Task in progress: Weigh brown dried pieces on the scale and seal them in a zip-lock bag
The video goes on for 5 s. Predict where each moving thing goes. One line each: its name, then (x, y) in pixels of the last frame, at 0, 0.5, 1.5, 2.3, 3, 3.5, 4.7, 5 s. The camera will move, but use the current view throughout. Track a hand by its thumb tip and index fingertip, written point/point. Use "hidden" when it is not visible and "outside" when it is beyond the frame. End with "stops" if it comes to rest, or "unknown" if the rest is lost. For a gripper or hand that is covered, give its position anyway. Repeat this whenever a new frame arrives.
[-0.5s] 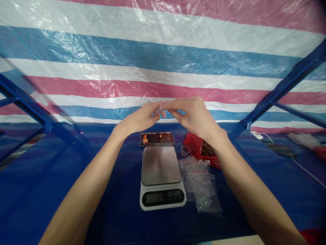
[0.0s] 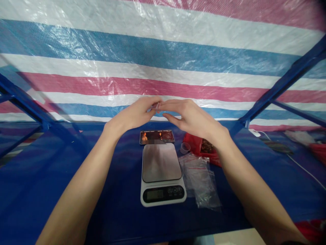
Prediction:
small clear zip-lock bag: (157, 110) (156, 115) hidden hidden (140, 146) (127, 141) (101, 155) (101, 155)
left hand: (155, 110)/(162, 112) (158, 119)/(159, 122) (162, 129)/(164, 125) (141, 127)/(146, 127) (142, 138)/(145, 136) (129, 139)/(132, 133) (131, 140)/(130, 130) (129, 136)/(129, 128)
right hand: (164, 115)/(151, 112) (161, 120)/(148, 121) (153, 135)/(164, 139) (204, 123)/(205, 127) (209, 141)/(207, 136) (205, 136)/(203, 138) (200, 141)/(195, 140) (203, 136)/(200, 138)

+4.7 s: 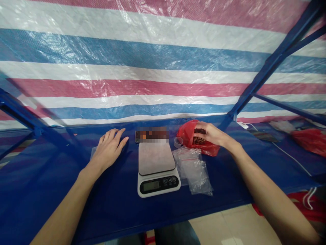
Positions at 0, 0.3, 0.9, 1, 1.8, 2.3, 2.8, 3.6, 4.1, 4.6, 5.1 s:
left hand: (126, 138)/(125, 130) (124, 135)/(124, 127) (125, 134)/(128, 129) (126, 134)/(128, 129) (129, 139)/(138, 135) (121, 138)/(129, 137) (123, 139)/(129, 141) (118, 138)/(122, 144) (119, 139)/(123, 147) stops
right hand: (192, 135)/(188, 134) (194, 130)/(192, 132) (201, 123)/(198, 124) (199, 124)/(195, 124) (176, 138)/(173, 139) (178, 138)/(176, 141) (177, 142)/(176, 143) (195, 136)/(192, 134) (196, 131)/(193, 134) (200, 125)/(199, 124) (179, 139)/(176, 138)

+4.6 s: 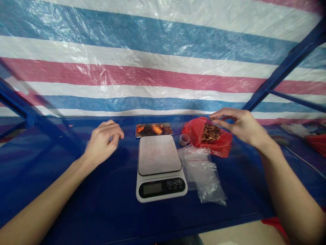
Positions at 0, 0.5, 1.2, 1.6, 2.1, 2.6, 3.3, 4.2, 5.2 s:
left hand: (118, 132)/(121, 140) (117, 132)/(122, 141) (122, 132)/(127, 143) (122, 133)/(129, 144) (120, 136)/(126, 146) (121, 136)/(126, 147) (122, 136)/(127, 146) (121, 135)/(127, 146) (116, 132)/(122, 141)
right hand: (212, 121)/(210, 120) (186, 135)/(182, 135) (185, 137)/(180, 130) (190, 140)/(190, 140) (192, 143)/(191, 147) (189, 146)/(187, 149) (190, 147)/(191, 151) (186, 136)/(185, 136) (186, 148)/(187, 149)

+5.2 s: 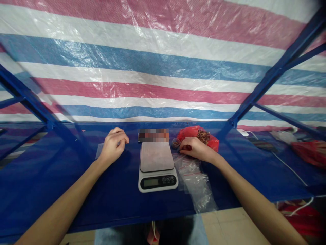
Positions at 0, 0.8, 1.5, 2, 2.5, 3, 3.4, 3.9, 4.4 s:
right hand: (180, 152)/(180, 153) (179, 139)/(177, 138) (194, 135)/(195, 135) (193, 137)/(194, 138) (198, 132)/(198, 133) (185, 136)/(185, 138) (177, 138)/(176, 141) (173, 141)/(171, 144) (171, 142)/(170, 143)

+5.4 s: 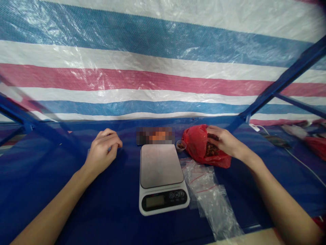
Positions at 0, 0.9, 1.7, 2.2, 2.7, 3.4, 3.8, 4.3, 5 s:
right hand: (204, 137)/(199, 137) (209, 134)/(206, 136) (215, 133)/(213, 133) (185, 137)/(181, 142) (182, 140)/(179, 144) (180, 143)/(176, 147) (182, 143)/(178, 148) stops

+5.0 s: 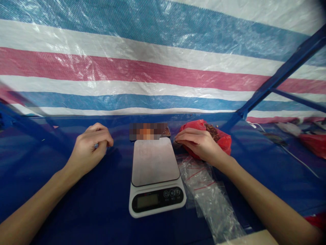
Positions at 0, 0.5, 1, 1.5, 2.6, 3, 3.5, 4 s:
right hand: (180, 139)/(174, 144) (179, 139)/(174, 144) (178, 140)/(176, 145) (179, 137)/(175, 141) (179, 141)/(175, 142) (190, 144)/(191, 147) (189, 155)/(188, 157) (188, 148)/(190, 151)

